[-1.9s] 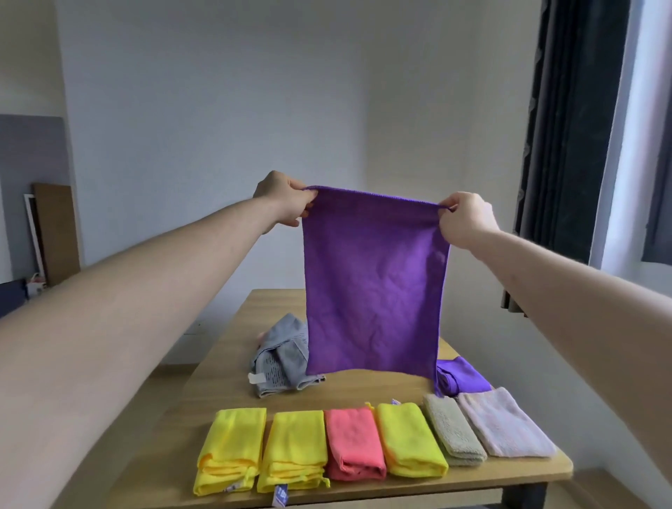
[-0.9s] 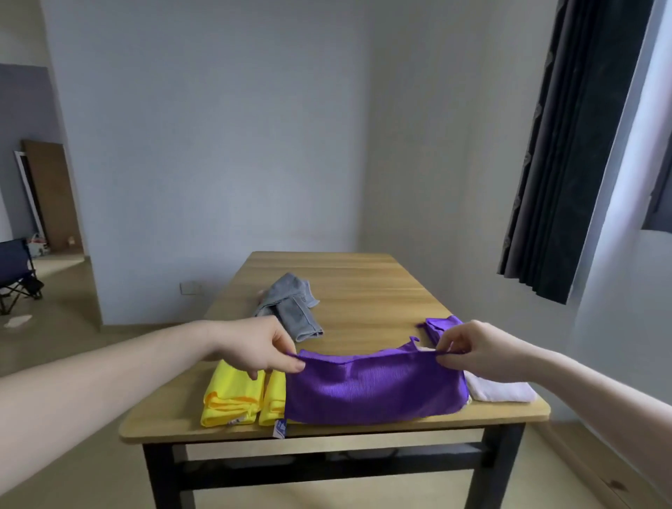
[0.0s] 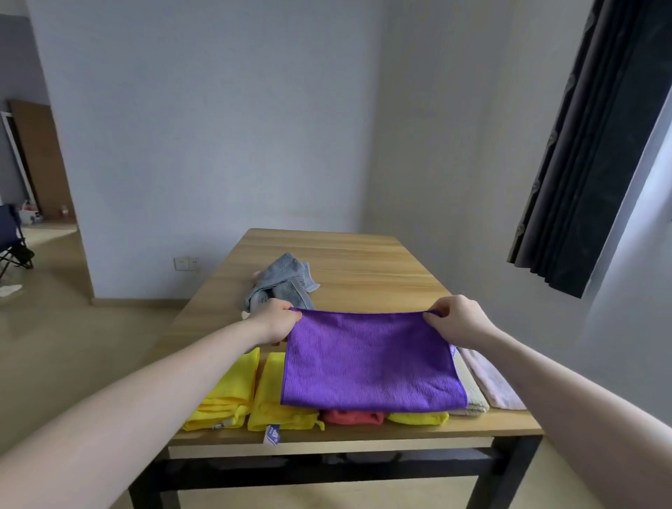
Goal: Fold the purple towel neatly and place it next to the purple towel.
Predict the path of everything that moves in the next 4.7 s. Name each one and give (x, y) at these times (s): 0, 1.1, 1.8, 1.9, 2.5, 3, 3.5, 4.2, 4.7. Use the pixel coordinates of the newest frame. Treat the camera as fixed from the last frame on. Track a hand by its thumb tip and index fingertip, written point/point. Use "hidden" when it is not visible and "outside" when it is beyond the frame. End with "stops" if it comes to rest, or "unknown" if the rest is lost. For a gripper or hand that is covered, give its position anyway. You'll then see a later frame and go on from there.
purple towel: (371, 360) (361, 369) (368, 362) (369, 362) (369, 368) (379, 377) (379, 382) (357, 378) (367, 380)
left hand: (301, 313)/(291, 324) (301, 340)/(301, 330) (299, 336)/(306, 330) (300, 336)/(307, 329) (299, 345)/(304, 342) (317, 374)/(319, 370) (382, 393)/(375, 359) (309, 368)/(303, 350) (307, 368)/(301, 351)
right hand: (425, 315)/(430, 322) (413, 343)/(419, 335) (432, 342)/(431, 336) (435, 343)/(435, 339) (455, 360)/(460, 360) (473, 364)/(443, 363) (401, 375)/(406, 351) (398, 377)/(409, 353) (433, 368)/(437, 373)

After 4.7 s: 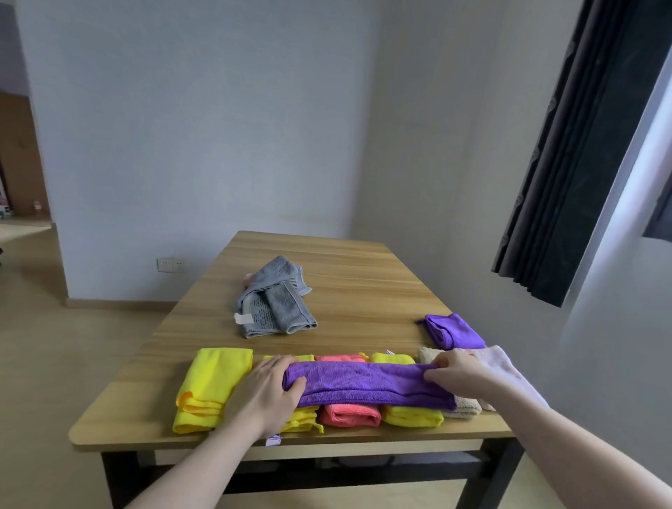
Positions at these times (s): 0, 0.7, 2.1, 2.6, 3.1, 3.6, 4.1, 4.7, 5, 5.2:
purple towel: (363, 383) (358, 380) (309, 380) (321, 376) (325, 378) (328, 378) (333, 378) (396, 313) (412, 304) (420, 303)
left hand: (304, 371)/(297, 354) (303, 371)/(300, 355) (295, 367)/(298, 343) (308, 378)/(298, 343) (304, 380)/(303, 345) (304, 379)/(300, 367) (327, 364)/(316, 347) (375, 307)/(366, 306) (389, 302)/(384, 301) (399, 301)/(392, 298)
right hand: (429, 372)/(432, 377) (379, 328)/(384, 332) (319, 379)/(319, 357) (336, 366)/(343, 343) (346, 377)/(363, 362) (348, 377)/(354, 382) (350, 377)/(355, 385) (423, 320)/(425, 321) (462, 357)/(462, 348) (463, 364)/(463, 351)

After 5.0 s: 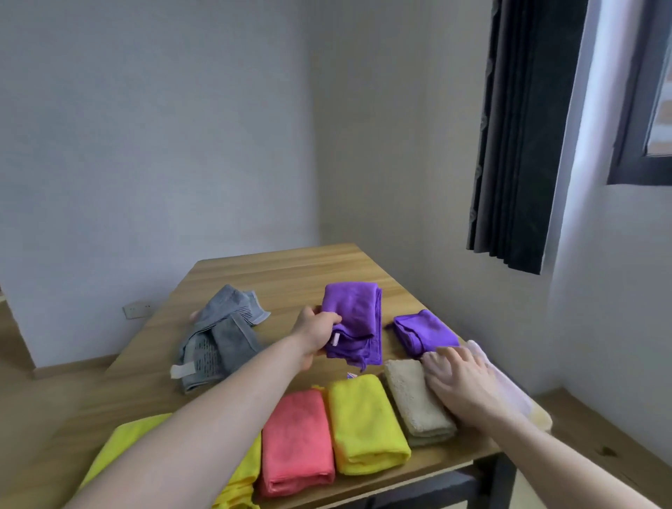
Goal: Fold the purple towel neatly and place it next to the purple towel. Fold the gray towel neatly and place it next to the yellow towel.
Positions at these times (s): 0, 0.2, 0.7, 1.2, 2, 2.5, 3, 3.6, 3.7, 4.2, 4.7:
purple towel: (354, 321) (371, 315) (374, 309) (386, 339) (402, 330) (398, 332) (400, 342) (359, 339) stops
left hand: (337, 319)/(334, 318) (353, 314)/(346, 311) (349, 312)/(352, 305) (376, 319)/(389, 322) (391, 343)/(377, 321) (396, 340)/(402, 326) (396, 328)/(389, 313) (244, 351)/(243, 364) (236, 361)/(238, 369) (240, 348)/(245, 350) (204, 276)/(217, 272)
right hand: (430, 366)/(430, 353) (432, 373)/(432, 357) (432, 372)/(435, 361) (430, 370)/(434, 358) (436, 373)/(438, 364) (435, 374)/(438, 365) (435, 370)/(436, 362) (355, 367)/(354, 339) (326, 375)/(326, 346) (301, 398)/(304, 381) (301, 401)/(304, 386)

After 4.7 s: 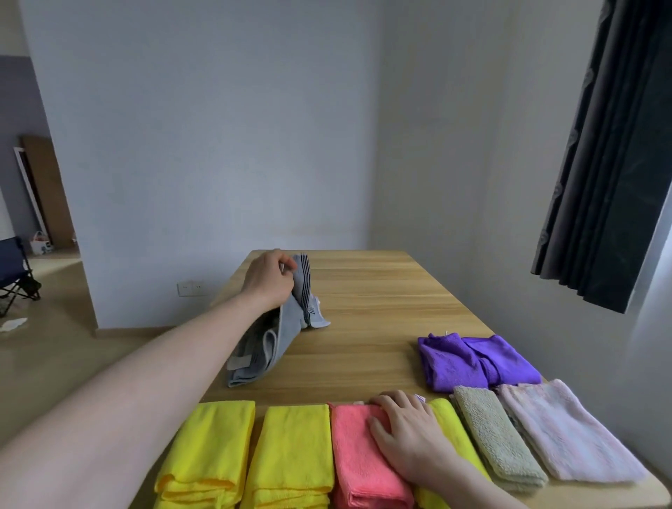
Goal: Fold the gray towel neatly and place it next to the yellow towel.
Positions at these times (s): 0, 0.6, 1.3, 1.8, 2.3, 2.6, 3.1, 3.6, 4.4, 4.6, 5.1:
gray towel: (275, 325) (293, 288) (314, 301) (334, 330) (338, 255) (389, 177) (393, 217) (402, 331) (429, 478) (422, 461) (419, 470)
left hand: (281, 270)/(292, 267) (288, 154)/(310, 137) (279, 129)/(280, 124) (255, 199)/(242, 192) (259, 77)/(277, 83) outside (255, 2)/(275, 13) (296, 161)/(327, 194) (365, 364)/(357, 363) (380, 348)/(369, 371) (378, 360)/(356, 373)
right hand: (369, 414)/(369, 398) (354, 290)/(374, 259) (422, 234)/(401, 238) (428, 257)/(427, 264) (441, 102)/(433, 103) (461, 2)/(453, 9) (504, 39)/(493, 62) (508, 179)/(510, 198) (480, 387)/(536, 413) (492, 380)/(526, 409) (499, 416)/(503, 391)

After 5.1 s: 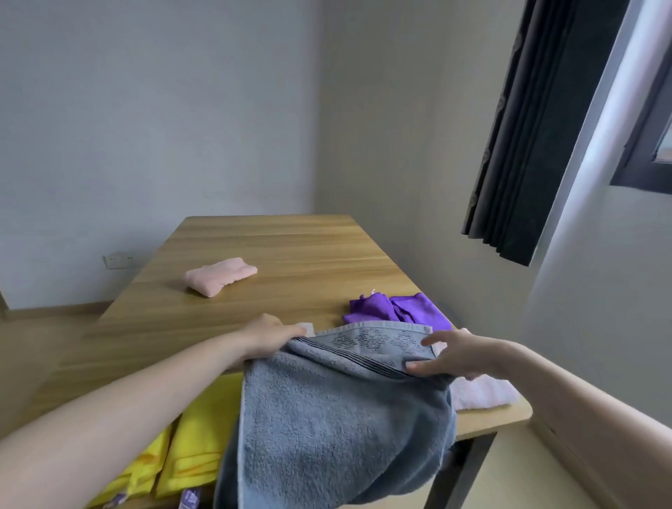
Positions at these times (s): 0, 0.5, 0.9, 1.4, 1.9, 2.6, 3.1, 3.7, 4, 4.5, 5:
gray towel: (341, 420) (339, 425) (341, 417) (317, 397) (318, 390) (313, 420) (307, 414) (316, 380) (317, 378) (320, 392) (316, 388)
left hand: (304, 327)/(284, 340) (288, 349)/(265, 344) (290, 337)/(293, 339) (226, 277)/(227, 266) (233, 305)/(227, 298) (242, 358)/(235, 342) (259, 270)/(249, 268) (229, 302)/(222, 305) (237, 316)/(224, 318) (234, 336)/(239, 332) (245, 337)/(239, 330)
right hand: (404, 368)/(416, 345) (415, 358)/(432, 365) (424, 342)/(428, 352) (386, 277)/(393, 292) (374, 296)/(366, 294) (351, 374)/(367, 329) (361, 350)/(365, 350) (385, 280)/(372, 273) (374, 287)/(366, 281) (365, 309)/(364, 303) (365, 305)/(360, 305)

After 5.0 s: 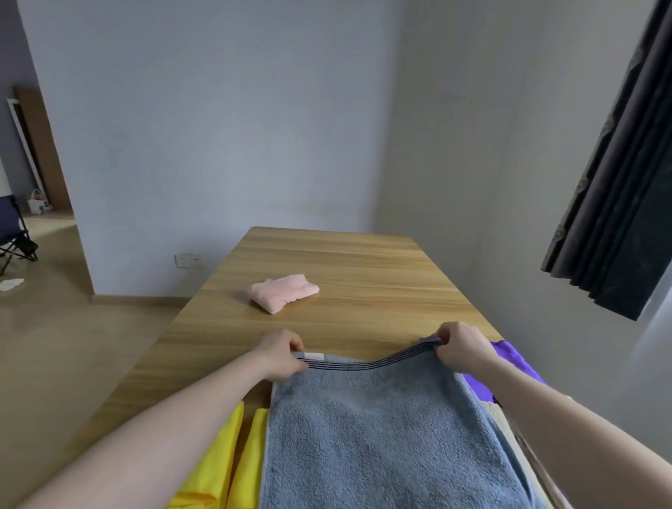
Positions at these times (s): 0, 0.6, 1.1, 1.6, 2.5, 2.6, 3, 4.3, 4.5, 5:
gray towel: (383, 439) (398, 446) (422, 376) (402, 394) (407, 473) (407, 474) (400, 459) (358, 443) (347, 441) (330, 455)
left hand: (308, 365)/(303, 356) (307, 298)/(283, 318) (303, 157)/(272, 200) (305, 257)/(293, 275) (279, 482)/(278, 475) (284, 473)/(277, 472) (295, 416)/(283, 398) (284, 420)/(288, 399) (283, 417)/(287, 393) (278, 416)/(289, 401)
right hand: (445, 348)/(438, 347) (499, 307)/(500, 313) (618, 200)/(594, 224) (532, 271)/(519, 273) outside outside (509, 463)/(532, 446) (390, 365)/(398, 359) (341, 372)/(350, 367) (296, 409)/(308, 393)

